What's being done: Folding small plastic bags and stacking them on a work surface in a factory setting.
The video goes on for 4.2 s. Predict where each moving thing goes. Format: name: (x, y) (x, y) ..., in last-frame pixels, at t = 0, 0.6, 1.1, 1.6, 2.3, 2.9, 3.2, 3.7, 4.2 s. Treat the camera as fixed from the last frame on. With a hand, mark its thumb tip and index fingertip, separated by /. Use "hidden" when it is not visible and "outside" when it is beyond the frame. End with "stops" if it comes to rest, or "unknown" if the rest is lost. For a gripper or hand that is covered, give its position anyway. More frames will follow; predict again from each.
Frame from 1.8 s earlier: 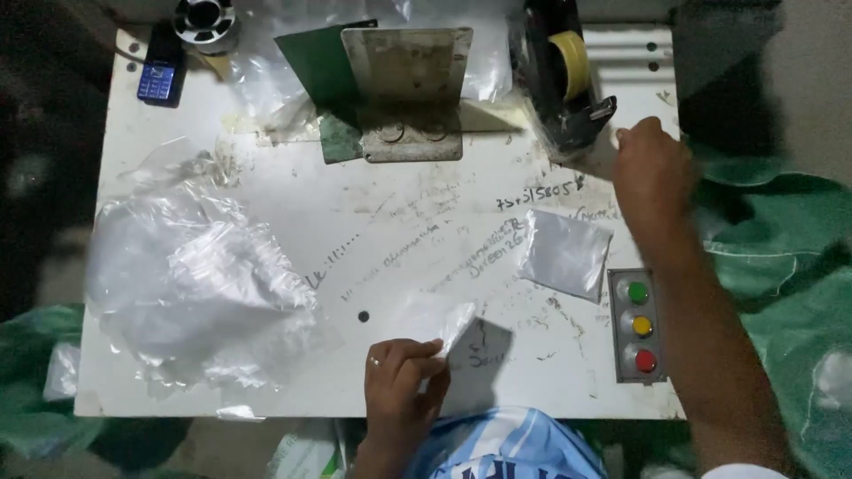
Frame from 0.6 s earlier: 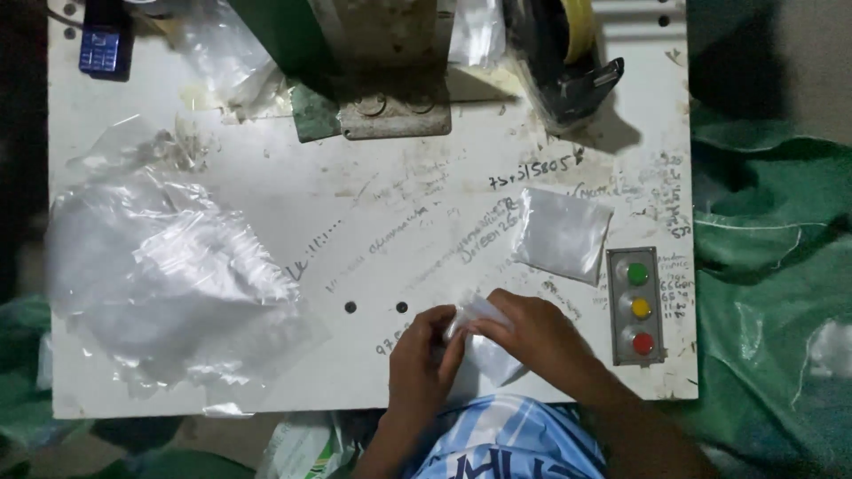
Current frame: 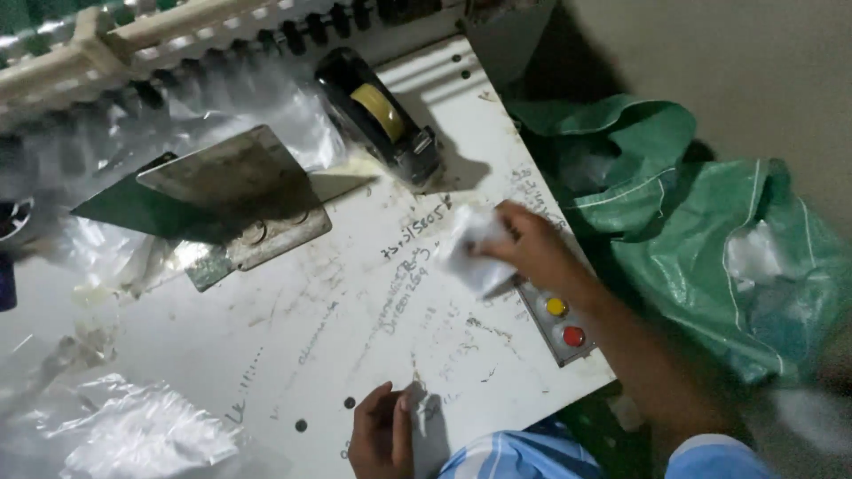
bundle of small clear plastic bags: (93, 246) (93, 246) (93, 246) (93, 246) (93, 246) (93, 246) (93, 246) (93, 246) (93, 194)
left hand: (403, 403)/(391, 387) (387, 361)/(383, 350) (348, 293)/(345, 293) (336, 299)/(336, 304) (338, 299)/(336, 305) (342, 297)/(340, 299) (294, 294)/(304, 294) outside/(67, 222) (124, 187)/(105, 214)
right hand: (471, 250)/(490, 237) (432, 280)/(422, 262) (369, 306)/(342, 285) (343, 312)/(328, 296) (350, 312)/(331, 297) (359, 310)/(337, 292) (353, 303)/(342, 282) (322, 107)/(334, 130) (288, 107)/(316, 113)

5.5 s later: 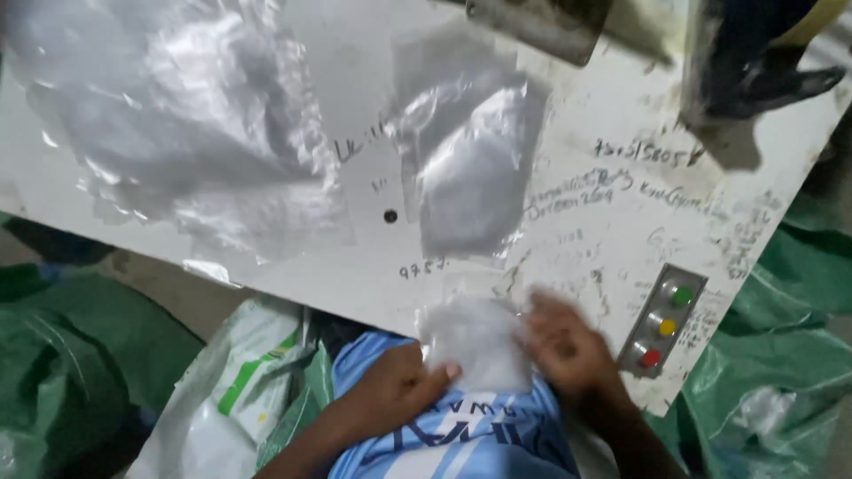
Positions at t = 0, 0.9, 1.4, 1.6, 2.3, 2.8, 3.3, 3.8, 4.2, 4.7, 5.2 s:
bundle of small clear plastic bags: (474, 346) (483, 338) (507, 313) (533, 301) (510, 312) (476, 305) (496, 301) (516, 297) (600, 257) (581, 273) (574, 291)
single clear plastic bag: hidden hidden hidden (277, 215) (301, 234) (419, 287) (439, 268) (491, 276) (579, 252) (570, 259) (567, 279)
left hand: (454, 369)/(415, 391) (463, 326)/(468, 275) (366, 263)/(363, 264) (306, 226)/(301, 227) (314, 228)/(327, 231) (434, 281)/(432, 290) (466, 271)/(458, 276) (549, 352)/(518, 347) (570, 312)/(593, 285) (547, 284)/(557, 275) (554, 278)/(561, 271)
right hand: (522, 338)/(527, 311) (473, 346)/(473, 311) (495, 317)/(492, 297) (513, 299)/(517, 282) (490, 312)/(495, 291) (464, 309)/(466, 297) (465, 323)/(452, 287) (511, 338)/(495, 338) (600, 294)/(589, 314) (579, 282)/(586, 256) (533, 336)/(590, 293)

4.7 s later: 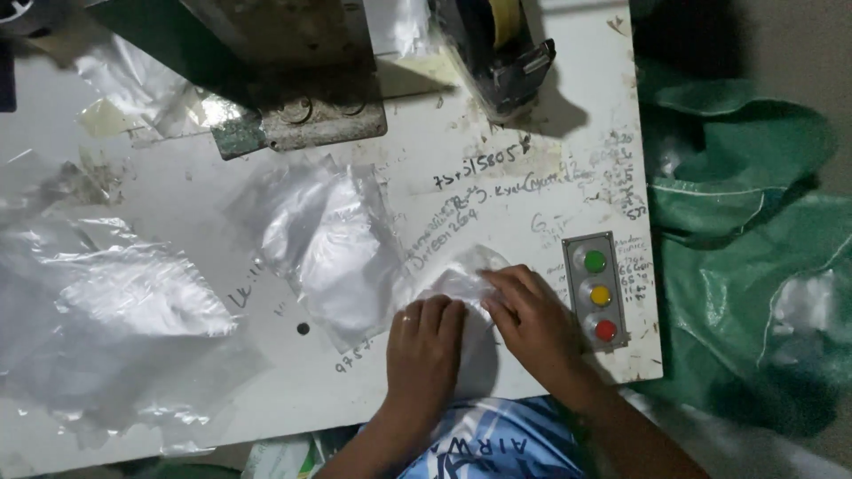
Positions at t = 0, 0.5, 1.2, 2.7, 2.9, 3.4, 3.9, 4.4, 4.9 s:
bundle of small clear plastic bags: (466, 299) (468, 323) (460, 360) (453, 272) (463, 273) (514, 298) (534, 208) stops
bundle of small clear plastic bags: (330, 250) (330, 250) (330, 250) (330, 250) (330, 250) (330, 250) (330, 250) (373, 287) (412, 400)
single clear plastic bag: (463, 286) (468, 309) (460, 357) (453, 272) (463, 273) (514, 298) (534, 208) stops
left hand: (453, 319)/(457, 307) (457, 310)/(454, 304) (440, 338)/(430, 329) (458, 311)/(457, 312) (476, 309)/(472, 310) (480, 310)/(473, 302) (269, 288)/(226, 273) (345, 330)/(321, 289) (385, 403)/(401, 400)
right hand: (487, 299)/(482, 273) (475, 368)/(488, 310) (471, 345)/(461, 320) (552, 102)/(566, 137) (560, 218)/(553, 236) (502, 305)/(505, 276) (451, 299)/(458, 247) (413, 357)/(432, 229) (445, 468)/(419, 360)

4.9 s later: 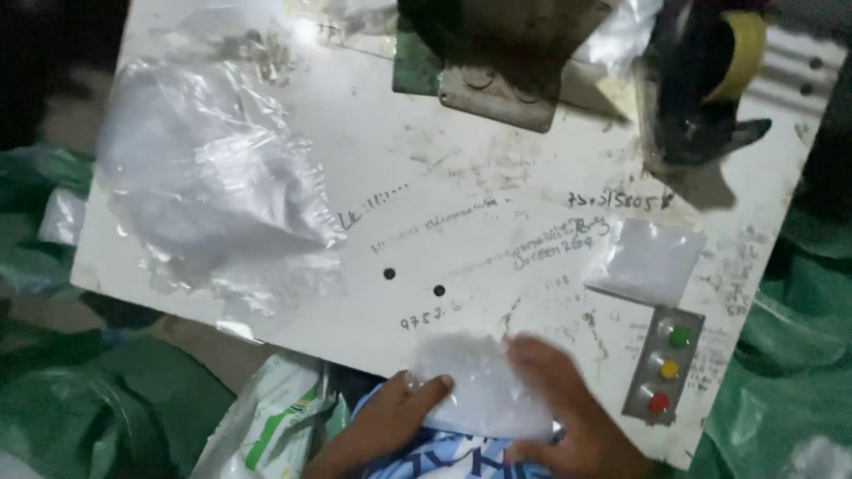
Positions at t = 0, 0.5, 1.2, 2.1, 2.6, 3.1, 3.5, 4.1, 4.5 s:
bundle of small clear plastic bags: (479, 386) (499, 361) (523, 352) (483, 353) (494, 335) (499, 288) (487, 308) (479, 348) (479, 361)
single clear plastic bag: hidden hidden (319, 260) (451, 305) (483, 327) (505, 282) (494, 296) (480, 348) (481, 361)
left hand: (447, 377)/(450, 380) (478, 371)/(484, 350) (325, 286)/(315, 279) (476, 317)/(464, 336) (556, 376)/(546, 364) (504, 324)/(501, 277) (472, 299)/(479, 281) (466, 320)/(470, 306) (476, 337)/(476, 317)
right hand: (504, 460)/(509, 354) (484, 386)/(517, 330) (505, 361)/(522, 331) (475, 364)/(474, 317) (509, 352)/(488, 353) (513, 312)/(529, 284) (472, 385)/(470, 347) (486, 371)/(488, 339) (496, 354)/(495, 333)

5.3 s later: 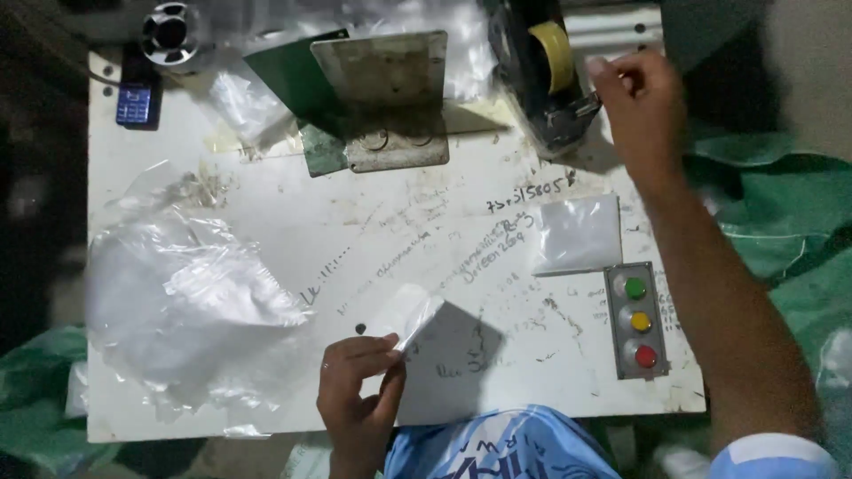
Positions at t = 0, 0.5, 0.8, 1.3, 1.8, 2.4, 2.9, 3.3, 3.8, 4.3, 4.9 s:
bundle of small clear plastic bags: (578, 234) (578, 234) (578, 234) (578, 234) (578, 234) (578, 234) (566, 259) (749, 178) hidden hidden hidden
bundle of small clear plastic bags: (406, 317) (410, 315) (430, 323) (436, 321) (452, 309) (480, 344) (567, 236) (748, 162) hidden hidden hidden
single clear plastic bag: (578, 234) (578, 234) (578, 234) (578, 234) (578, 234) (578, 234) (566, 259) (749, 178) hidden hidden hidden
single clear plastic bag: (406, 317) (410, 315) (430, 323) (436, 321) (452, 309) (480, 344) (567, 236) (748, 162) hidden hidden hidden
left hand: (398, 357)/(394, 359) (421, 354)/(416, 351) (448, 356)/(445, 357) (460, 352)/(454, 353) (477, 343)/(469, 341) (455, 346)/(442, 322) (469, 354)/(468, 344) (532, 399)/(528, 402) (465, 296)/(434, 307) (434, 264)/(418, 235) (434, 262)/(416, 230)
right hand: (597, 66)/(608, 74) (596, 137)/(602, 151) (596, 139)/(600, 174) (609, 152)/(615, 178) (492, 330)/(501, 358) (477, 342)/(496, 297) (562, 242)/(573, 203) (778, 206)/(764, 172) (510, 267)/(510, 260) (460, 258)/(455, 250) (462, 263)/(457, 259)

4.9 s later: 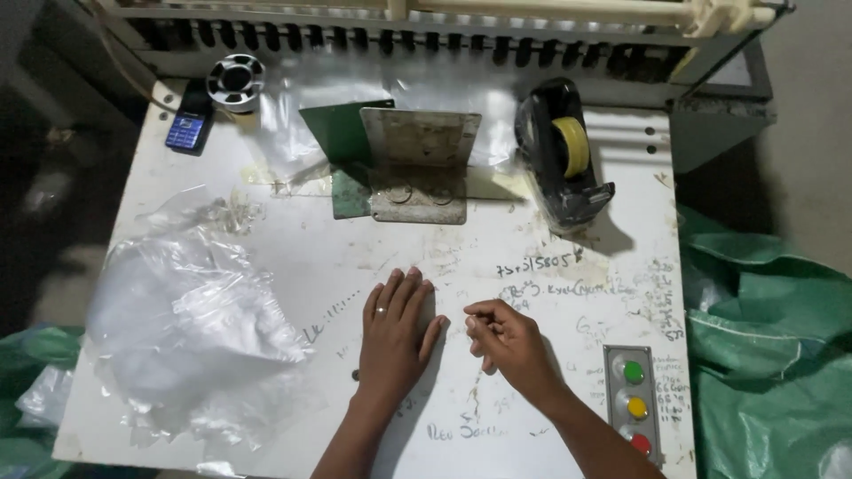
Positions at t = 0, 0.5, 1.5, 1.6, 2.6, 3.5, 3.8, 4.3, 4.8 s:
bundle of small clear plastic bags: (493, 126) (493, 126) (540, 91) (551, 122) (473, 376) outside (436, 461) (456, 422) (474, 411)
bundle of small clear plastic bags: (293, 126) (293, 126) (238, 107) (307, 175) (360, 333) stops
left hand: (441, 317)/(429, 284) (236, 153)/(273, 172) (248, 130)/(245, 125) (286, 182)/(289, 166) (458, 365)/(456, 363) outside (420, 448)/(393, 426) (339, 422)/(336, 426) (304, 409)/(287, 397)
right hand: (470, 323)/(464, 317) (532, 161)/(519, 168) (560, 103)/(587, 72) (584, 127)/(609, 97) (484, 350)/(498, 321) outside/(463, 477) (466, 449)/(462, 440) (453, 444)/(447, 430) (472, 415)/(485, 390)

